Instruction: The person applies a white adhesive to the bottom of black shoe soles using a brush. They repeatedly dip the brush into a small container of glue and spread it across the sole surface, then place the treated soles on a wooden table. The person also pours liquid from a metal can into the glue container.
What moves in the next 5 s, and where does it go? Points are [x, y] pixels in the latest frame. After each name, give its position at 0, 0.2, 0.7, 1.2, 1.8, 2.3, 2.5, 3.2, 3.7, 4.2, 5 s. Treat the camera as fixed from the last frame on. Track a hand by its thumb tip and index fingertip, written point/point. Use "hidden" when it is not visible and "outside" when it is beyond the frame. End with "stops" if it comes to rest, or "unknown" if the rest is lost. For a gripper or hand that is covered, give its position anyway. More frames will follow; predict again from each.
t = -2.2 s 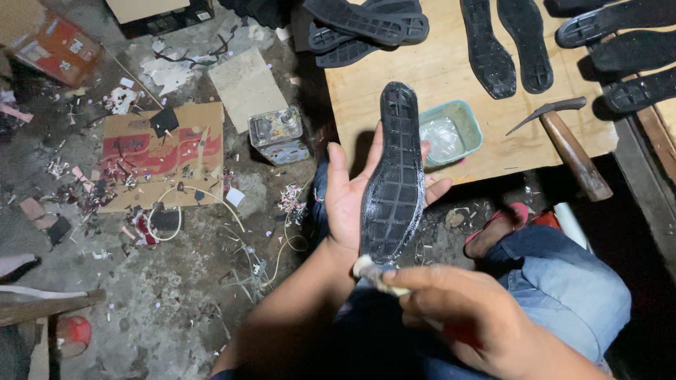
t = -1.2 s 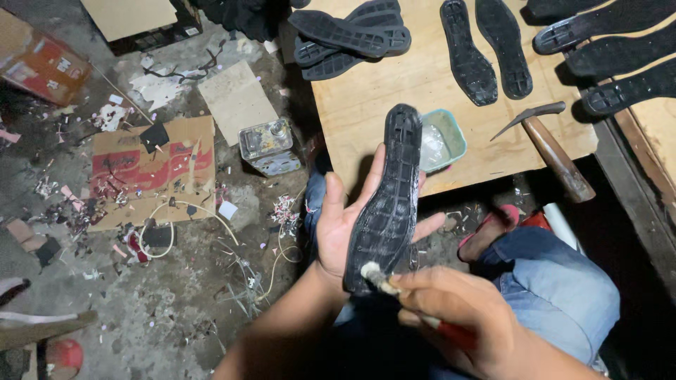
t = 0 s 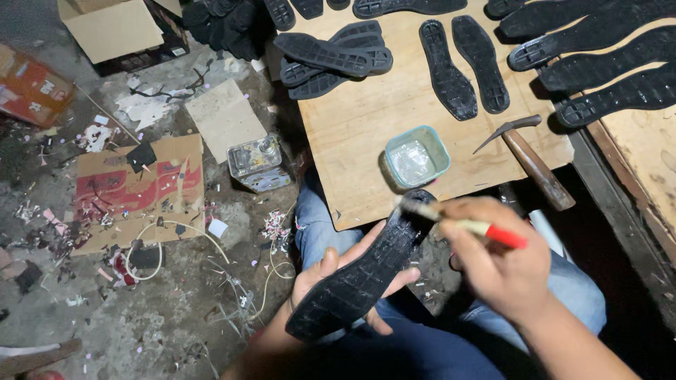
black shoe sole: [361, 274] [355, 275] [345, 273] [355, 273] [358, 251] [372, 215] [372, 198] [386, 192] [385, 233] [389, 266] [385, 242]
brush with red-tipped handle: [463, 223] [498, 212] [509, 187] [475, 210] [466, 239] [447, 281] [417, 353] [401, 353] [505, 345] [491, 323] [524, 286]
left hand: [331, 247]/[387, 226] [320, 245]/[382, 226] [307, 248]/[361, 224] [324, 263]/[368, 226] [306, 228]/[372, 199] [312, 190]/[374, 159] [312, 174]/[374, 141] [327, 168]/[387, 136] [318, 190]/[407, 181] [327, 215]/[420, 215] [326, 201]/[409, 193]
right hand: [446, 231]/[449, 217] [483, 212]/[492, 197] [501, 190]/[510, 172] [469, 212]/[472, 198] [459, 245]/[459, 225] [432, 291]/[435, 272] [408, 347]/[402, 326] [390, 352]/[388, 331] [492, 352]/[482, 325] [483, 333]/[477, 304] [520, 291]/[511, 272]

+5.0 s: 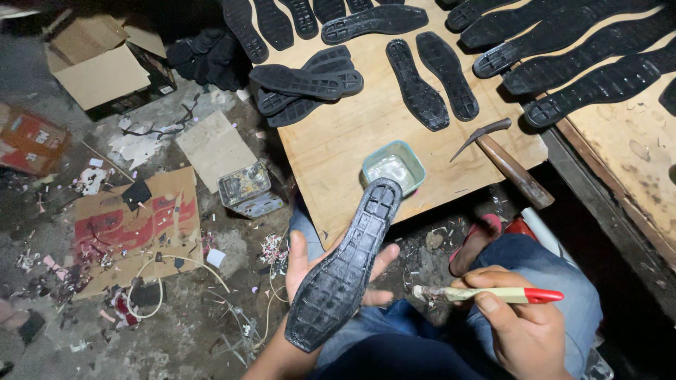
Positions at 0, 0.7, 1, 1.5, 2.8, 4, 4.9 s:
black shoe sole: [346, 266] [331, 196] [334, 193] [334, 193] [334, 193] [315, 173] [400, 267]
brush with red-tipped handle: [487, 294] [483, 280] [493, 271] [458, 188] [467, 192] [466, 213] [486, 262]
small teal glue container: [394, 170] [394, 170] [401, 174] [419, 187] [413, 187] stops
left hand: [289, 231]/[368, 216] [340, 193]/[311, 171] [405, 210]/[357, 152] [428, 218]/[388, 167] [336, 242]/[319, 232] [283, 160]/[315, 151] [330, 261]/[394, 205]
right hand: [483, 300]/[474, 282] [481, 284]/[472, 270] [491, 275]/[481, 257] [463, 199]/[464, 183] [479, 195]/[468, 186] [483, 207]/[462, 213] [462, 264]/[471, 244]

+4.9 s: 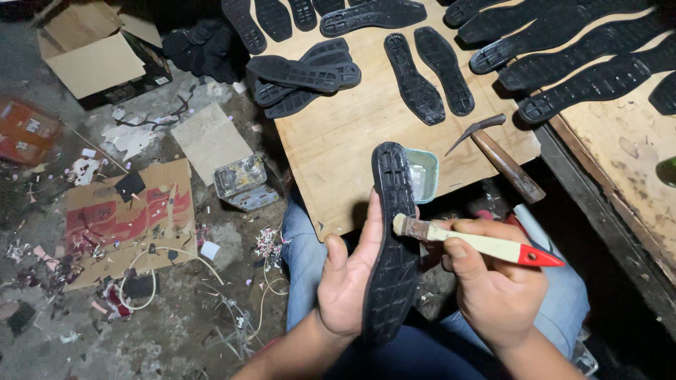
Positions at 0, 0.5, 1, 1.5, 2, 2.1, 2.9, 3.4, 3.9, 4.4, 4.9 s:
black shoe sole: [394, 243] [379, 244] [370, 228] [375, 234] [360, 216] [360, 212] [348, 270] [349, 276] [357, 282] [357, 280] [355, 276]
brush with red-tipped handle: [477, 243] [459, 281] [428, 304] [445, 247] [431, 286] [418, 293] [483, 276] [424, 293] [456, 260] [448, 266] [469, 222]
left hand: [326, 237]/[389, 187] [313, 231]/[380, 189] [316, 222]/[360, 174] [318, 208]/[380, 177] [304, 188]/[348, 160] [303, 187]/[346, 159] [288, 213]/[383, 196] [291, 227]/[382, 208] [308, 245]/[393, 223] [310, 258]/[386, 223] [317, 266]/[381, 224]
right hand: [454, 245]/[463, 226] [431, 278]/[440, 262] [398, 302]/[410, 286] [429, 254]/[427, 236] [412, 299]/[406, 279] [403, 304]/[400, 283] [455, 277]/[457, 257] [402, 288]/[402, 266] [434, 255]/[437, 237] [421, 257]/[427, 241] [448, 222]/[449, 211]

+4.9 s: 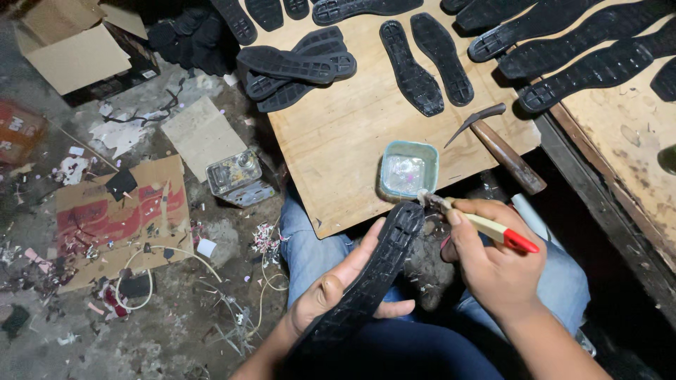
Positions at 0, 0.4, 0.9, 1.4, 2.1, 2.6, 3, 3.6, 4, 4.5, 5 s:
black shoe sole: [362, 287] [358, 282] [347, 279] [329, 267] [310, 261] [315, 272] [329, 283] [334, 277] [327, 273] [335, 259] [317, 254]
brush with red-tipped handle: [478, 223] [494, 231] [473, 254] [445, 170] [409, 163] [453, 170] [450, 213] [434, 225] [437, 246] [426, 259] [407, 241]
left hand: [321, 278]/[386, 226] [311, 269]/[381, 219] [297, 256]/[378, 219] [282, 235]/[355, 202] [272, 240]/[326, 214] [284, 269]/[342, 212] [302, 282]/[356, 221] [300, 286]/[356, 222] [286, 270]/[358, 215] [278, 238]/[358, 199] [265, 222]/[330, 191]
right hand: [456, 223]/[457, 211] [467, 228]/[465, 216] [452, 259]/[452, 243] [431, 176]/[434, 162] [398, 168]/[401, 156] [439, 176]/[437, 166] [432, 219]/[430, 207] [418, 228]/[421, 215] [422, 251]/[426, 233] [410, 263]/[411, 245] [398, 252]/[395, 244]

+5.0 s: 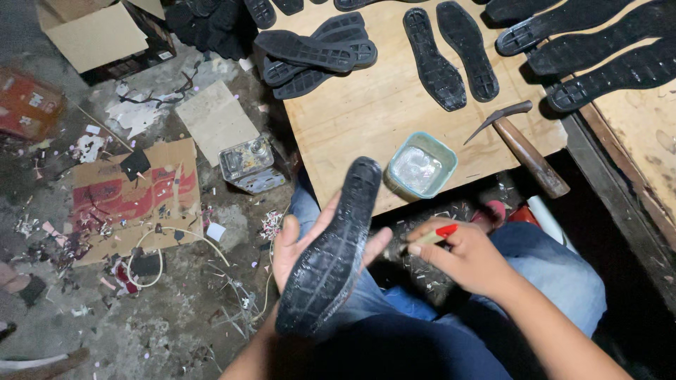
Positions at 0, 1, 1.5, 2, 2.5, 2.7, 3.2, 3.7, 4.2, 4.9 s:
black shoe sole: [333, 250] [369, 205] [370, 185] [380, 182] [315, 196] [326, 202] [395, 258] [384, 167] [397, 49] [396, 55]
brush with red-tipped handle: [425, 241] [419, 282] [400, 318] [403, 326] [515, 252] [522, 252] [526, 210] [509, 205] [459, 76] [516, 102]
left hand: [282, 215]/[348, 186] [293, 188]/[366, 154] [296, 170]/[360, 133] [304, 168]/[369, 132] [269, 177]/[309, 153] [281, 187]/[341, 149] [359, 191]/[433, 220] [280, 119]/[343, 111] outside [376, 54]/[372, 43]
right hand: [415, 251]/[411, 243] [409, 285]/[408, 261] [390, 313]/[390, 287] [394, 315]/[381, 291] [514, 247]/[493, 246] [511, 248]/[502, 230] [532, 212]/[495, 176] [506, 184]/[468, 176] [430, 67]/[439, 56] [519, 89]/[498, 91]

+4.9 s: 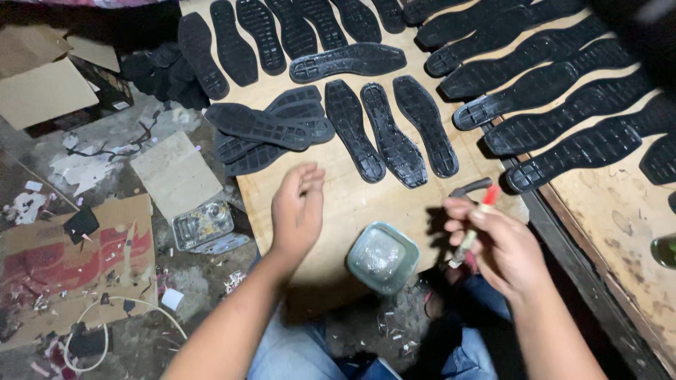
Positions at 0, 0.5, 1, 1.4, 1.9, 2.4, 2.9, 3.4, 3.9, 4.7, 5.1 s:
brush with red-tipped handle: [473, 227] outside [470, 362] [444, 343] [468, 325] [439, 310] [449, 317] outside outside outside outside
small teal glue container: [382, 259] [391, 261] [414, 287] [414, 286] [383, 264] [377, 266] stops
black shoe sole: [258, 126] [258, 126] [258, 126] [258, 126] [258, 126] [245, 124] [221, 129] [285, 372] outside outside outside
left hand: [318, 179]/[314, 163] [416, 327]/[358, 280] [423, 363]/[411, 320] [424, 348]/[405, 312] [403, 353]/[343, 286] [276, 186]/[270, 137] [180, 180]/[180, 160] outside outside outside outside
right hand: [474, 215]/[454, 210] outside/[516, 379] [468, 370]/[473, 356] [446, 344]/[449, 334] [492, 336]/[479, 324] [472, 309]/[445, 313] [486, 314]/[450, 316] [468, 374]/outside outside outside outside

